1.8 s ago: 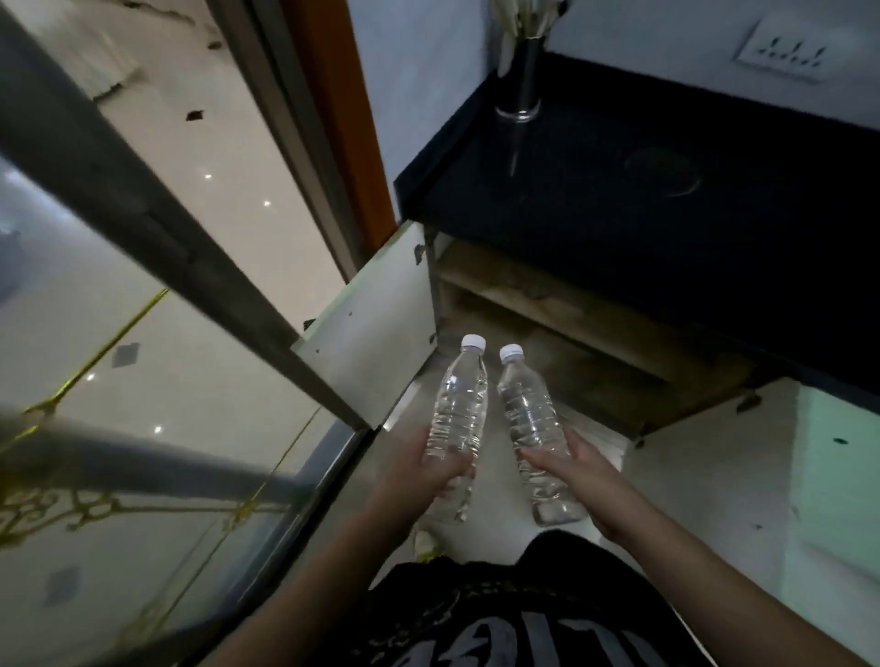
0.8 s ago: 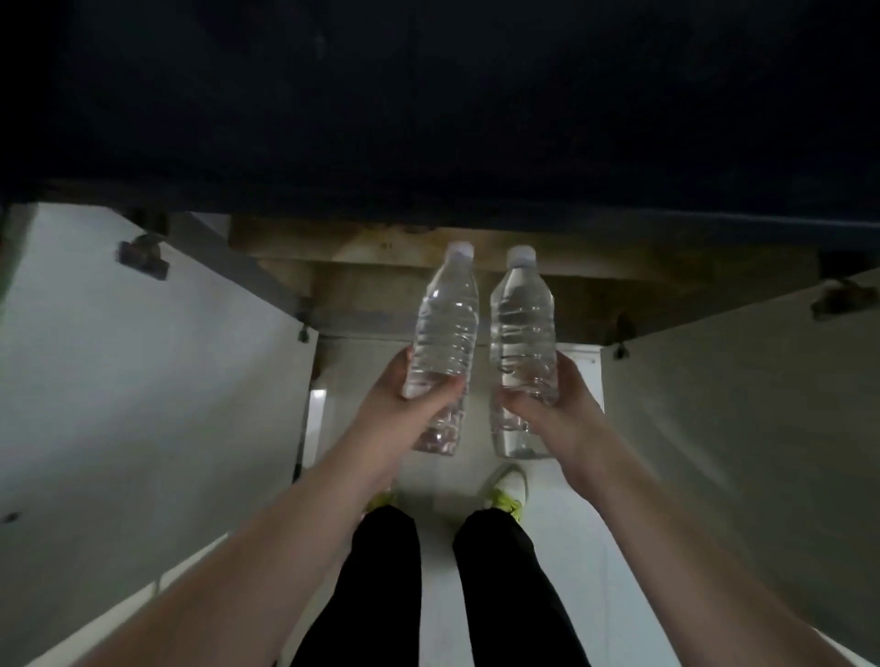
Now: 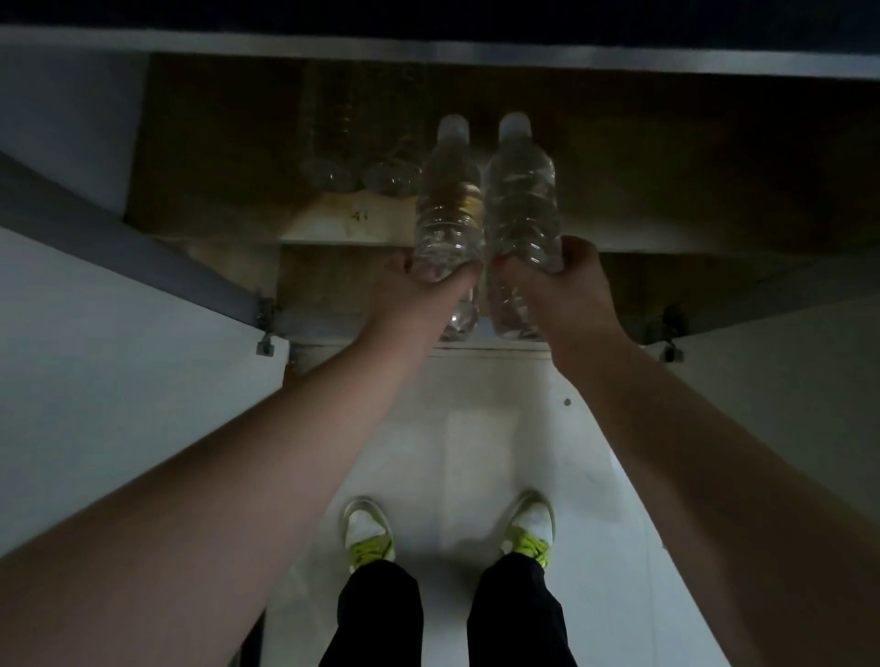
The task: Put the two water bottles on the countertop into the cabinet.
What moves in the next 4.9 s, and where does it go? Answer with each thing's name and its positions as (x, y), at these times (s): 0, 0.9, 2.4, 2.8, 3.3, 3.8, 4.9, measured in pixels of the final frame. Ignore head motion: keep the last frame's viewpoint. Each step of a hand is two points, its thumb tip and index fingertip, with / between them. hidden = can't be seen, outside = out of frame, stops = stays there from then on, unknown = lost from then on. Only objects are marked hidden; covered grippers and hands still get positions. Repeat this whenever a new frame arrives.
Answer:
clear plastic water bottle: (448, 227) (453, 189) hidden hidden hidden hidden hidden
clear plastic water bottle: (523, 227) (520, 185) hidden hidden hidden hidden hidden
left hand: (482, 259)/(454, 258) (448, 292)/(433, 211) (446, 445)/(447, 357) unknown
right hand: (487, 262)/(532, 241) (500, 265)/(539, 205) (625, 547)/(618, 463) unknown

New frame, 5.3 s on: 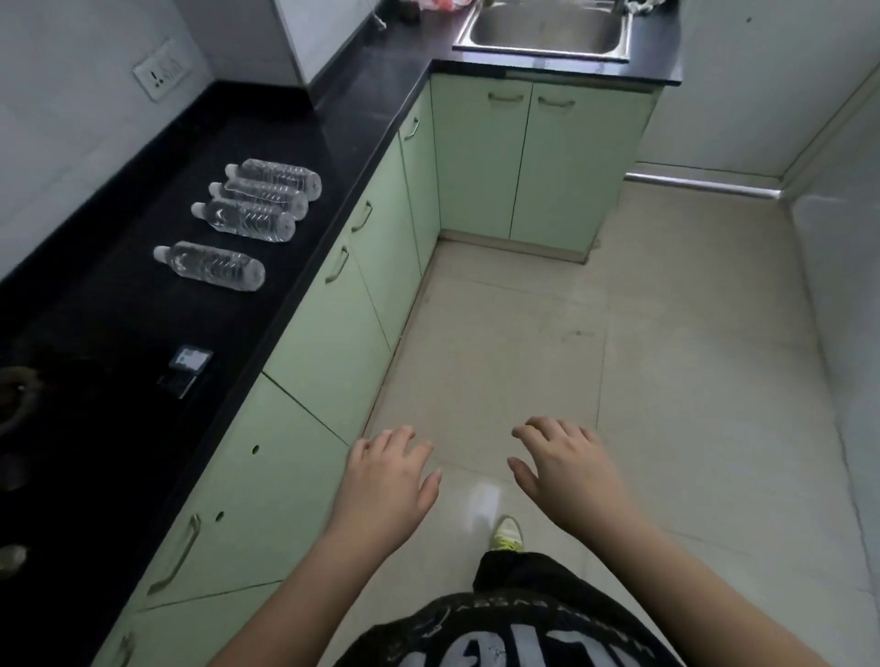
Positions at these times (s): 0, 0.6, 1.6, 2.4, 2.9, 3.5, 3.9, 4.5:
clear plastic water bottle: (246, 220) (246, 220) (239, 215) (258, 238) (270, 246) (353, 260) (394, 229) (542, 265)
clear plastic water bottle: (276, 177) (276, 177) (264, 168) (300, 179) (320, 181) (402, 192) (428, 170) (530, 181)
left hand: (431, 477)/(419, 468) (334, 301)/(324, 293) (262, 201)/(239, 197) (278, 223)/(243, 208) (299, 233)/(254, 215) (369, 234)/(323, 245) (425, 203)/(392, 213) (579, 227)/(541, 246)
right hand: (518, 480)/(527, 456) (401, 269)/(403, 260) (275, 168)/(268, 167) (305, 180)/(285, 166) (333, 187)/(322, 156) (412, 189)/(403, 185) (448, 162)/(436, 174) (577, 163)/(537, 194)

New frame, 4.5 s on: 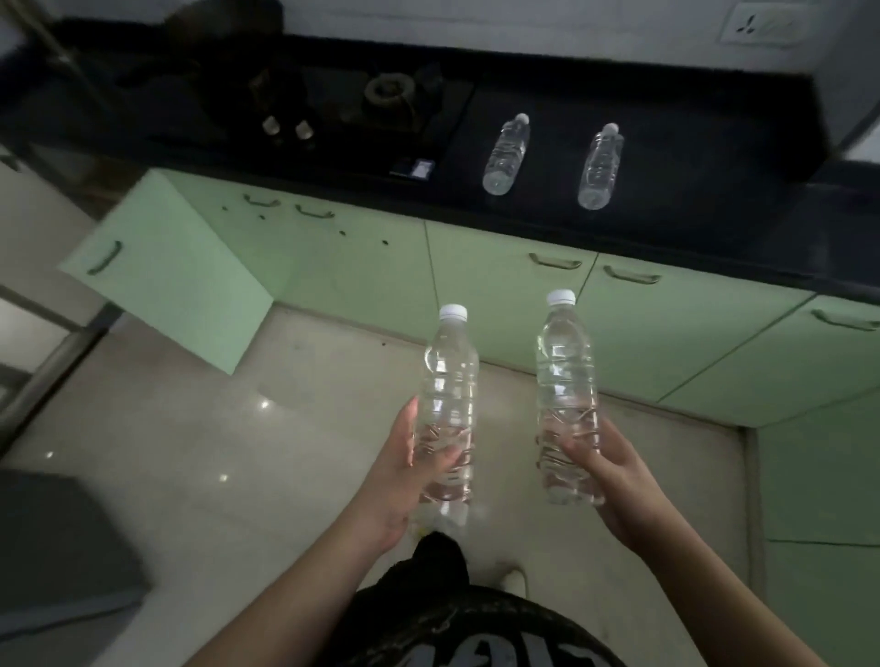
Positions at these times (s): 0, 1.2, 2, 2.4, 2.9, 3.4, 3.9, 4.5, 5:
clear plastic water bottle: (445, 417) outside outside outside outside outside outside (30, 182) (75, 183)
clear plastic water bottle: (568, 399) outside outside outside outside outside outside (72, 189) (127, 199)
left hand: (466, 448)/(442, 397) outside outside outside outside outside outside (34, 199)/(50, 192) (84, 200)/(86, 193)
right hand: (557, 442)/(549, 412) outside outside outside outside outside outside (69, 211)/(93, 206) (124, 213)/(140, 206)

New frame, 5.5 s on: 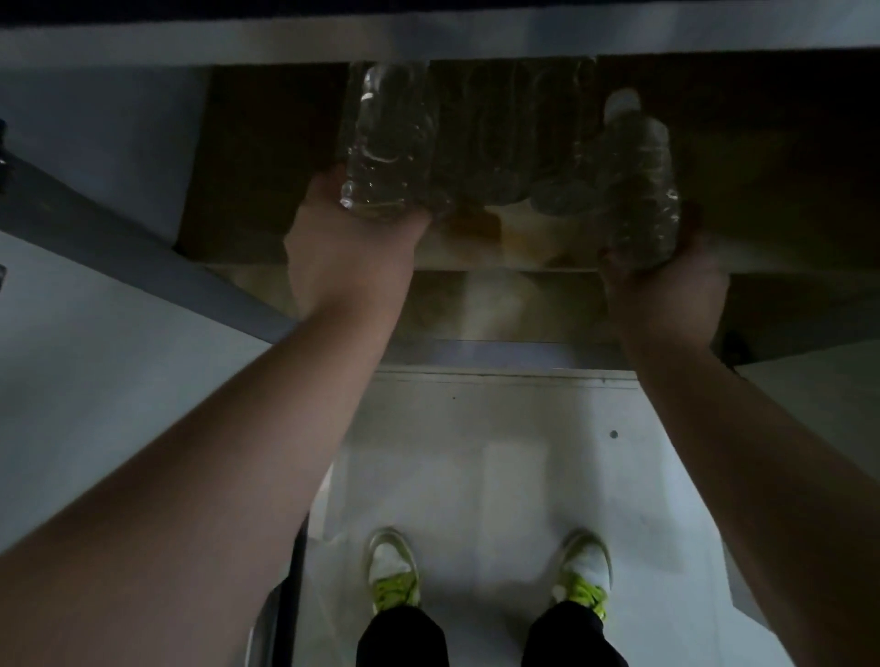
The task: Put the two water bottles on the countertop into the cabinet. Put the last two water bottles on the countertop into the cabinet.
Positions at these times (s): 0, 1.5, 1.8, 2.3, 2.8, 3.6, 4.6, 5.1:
clear plastic water bottle: (389, 144) (403, 128) (404, 130) hidden hidden hidden hidden hidden
clear plastic water bottle: (637, 190) (638, 158) (645, 148) hidden hidden hidden hidden hidden
left hand: (436, 201)/(381, 179) (420, 197)/(369, 94) (421, 256)/(389, 166) (569, 552)/(577, 414) unknown
right hand: (602, 249)/(666, 217) (559, 279)/(625, 183) (577, 267)/(615, 170) (771, 532)/(747, 425) unknown

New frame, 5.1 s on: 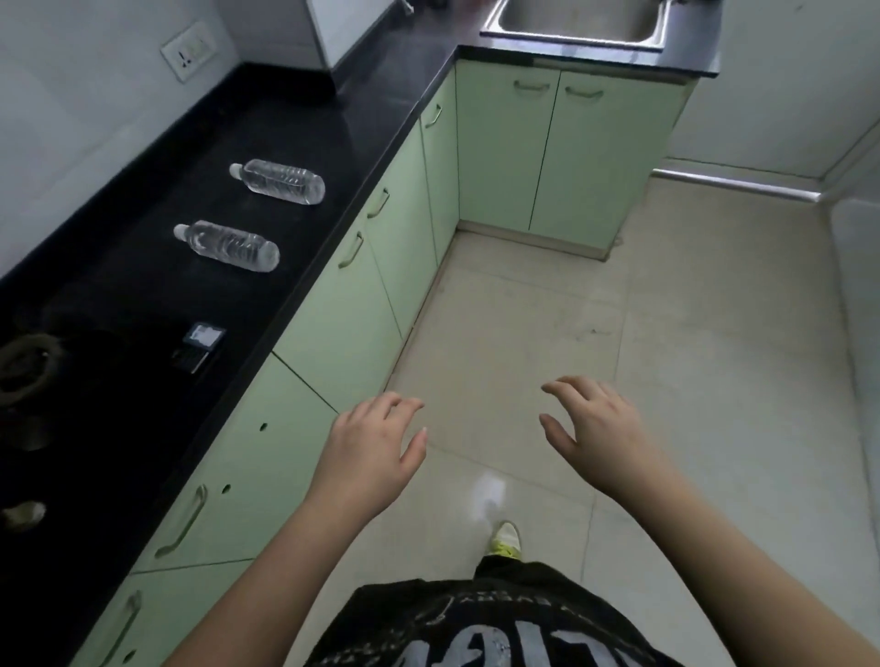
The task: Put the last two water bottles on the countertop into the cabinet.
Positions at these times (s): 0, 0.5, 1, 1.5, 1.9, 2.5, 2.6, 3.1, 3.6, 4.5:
clear plastic water bottle: (230, 246) (230, 246) (230, 246) (221, 244) (217, 242) (222, 244) (230, 246) (285, 263) (345, 223) (499, 312)
clear plastic water bottle: (280, 182) (280, 182) (280, 182) (275, 178) (277, 194) (283, 198) (293, 199) (362, 209) (392, 188) (469, 237)
left hand: (421, 431)/(415, 409) (334, 286)/(330, 279) (262, 234)/(258, 229) (254, 235)/(231, 231) (260, 232)/(218, 223) (263, 241)/(201, 236) (270, 248)/(207, 237) (309, 250)/(256, 260) (374, 206)/(355, 226) (546, 271)/(507, 300)
right hand: (547, 422)/(552, 397) (437, 276)/(437, 259) (319, 201)/(322, 196) (284, 180)/(279, 172) (272, 197)/(261, 167) (292, 191)/(265, 163) (305, 192)/(275, 163) (365, 202)/(334, 176) (397, 167)/(387, 180) (528, 188)/(488, 229)

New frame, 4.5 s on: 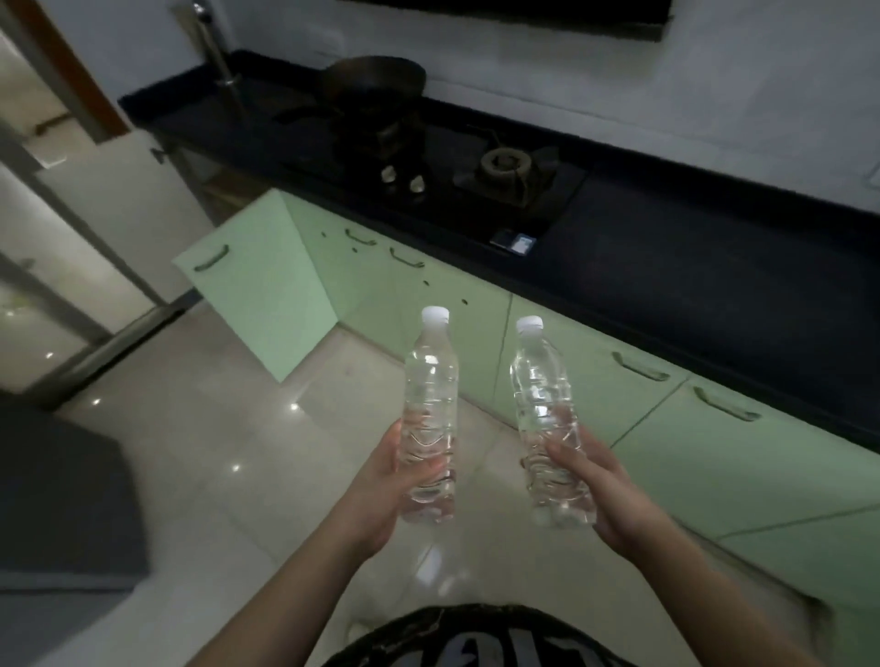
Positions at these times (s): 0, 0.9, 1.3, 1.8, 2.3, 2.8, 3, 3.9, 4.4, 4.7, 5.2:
clear plastic water bottle: (429, 417) (17, 455) (33, 361) outside outside outside (20, 167) (125, 169) (188, 194) (219, 197) (249, 184)
clear plastic water bottle: (549, 422) (142, 377) (124, 301) (24, 261) (11, 219) (72, 184) (83, 169) (156, 186) (216, 211) (236, 216) (271, 201)
left hand: (449, 465)/(440, 429) outside/(32, 459) (26, 361)/(34, 356) outside outside outside outside/(15, 160) (97, 157)/(118, 171) (164, 181)/(190, 194) (195, 199)/(214, 201) (233, 191)/(238, 183)
right hand: (546, 452)/(532, 425) (60, 397)/(102, 385) (70, 297)/(90, 294) outside/(1, 265) outside (27, 170)/(43, 171) (39, 152)/(60, 155) (121, 163)/(145, 174) (182, 200)/(200, 200) (198, 207)/(221, 206) (239, 199)/(254, 196)

